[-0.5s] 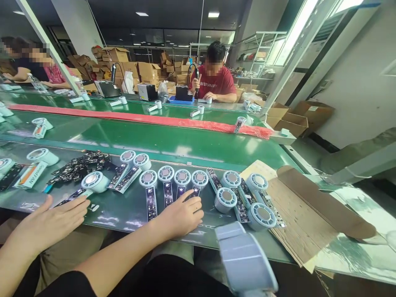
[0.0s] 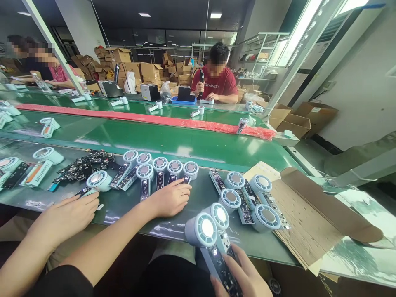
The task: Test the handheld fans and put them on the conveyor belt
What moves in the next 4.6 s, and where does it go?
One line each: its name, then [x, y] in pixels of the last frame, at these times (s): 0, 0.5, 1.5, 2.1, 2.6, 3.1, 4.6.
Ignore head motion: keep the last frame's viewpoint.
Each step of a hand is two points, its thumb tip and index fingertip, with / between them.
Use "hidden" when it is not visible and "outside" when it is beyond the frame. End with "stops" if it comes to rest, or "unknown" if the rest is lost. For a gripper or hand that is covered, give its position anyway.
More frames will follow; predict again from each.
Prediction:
light blue handheld fan: hidden [199, 244] [183, 265] [189, 256] [191, 255] [192, 252] [193, 253]
light blue handheld fan: hidden [213, 228] [217, 255] [222, 256] [223, 258] stops
left hand: [187, 201]/[189, 205] [194, 268]/[203, 257] [181, 277]/[188, 259] [187, 266]/[193, 259] [188, 263]/[192, 259] [191, 262]/[195, 263] [192, 264]/[196, 249]

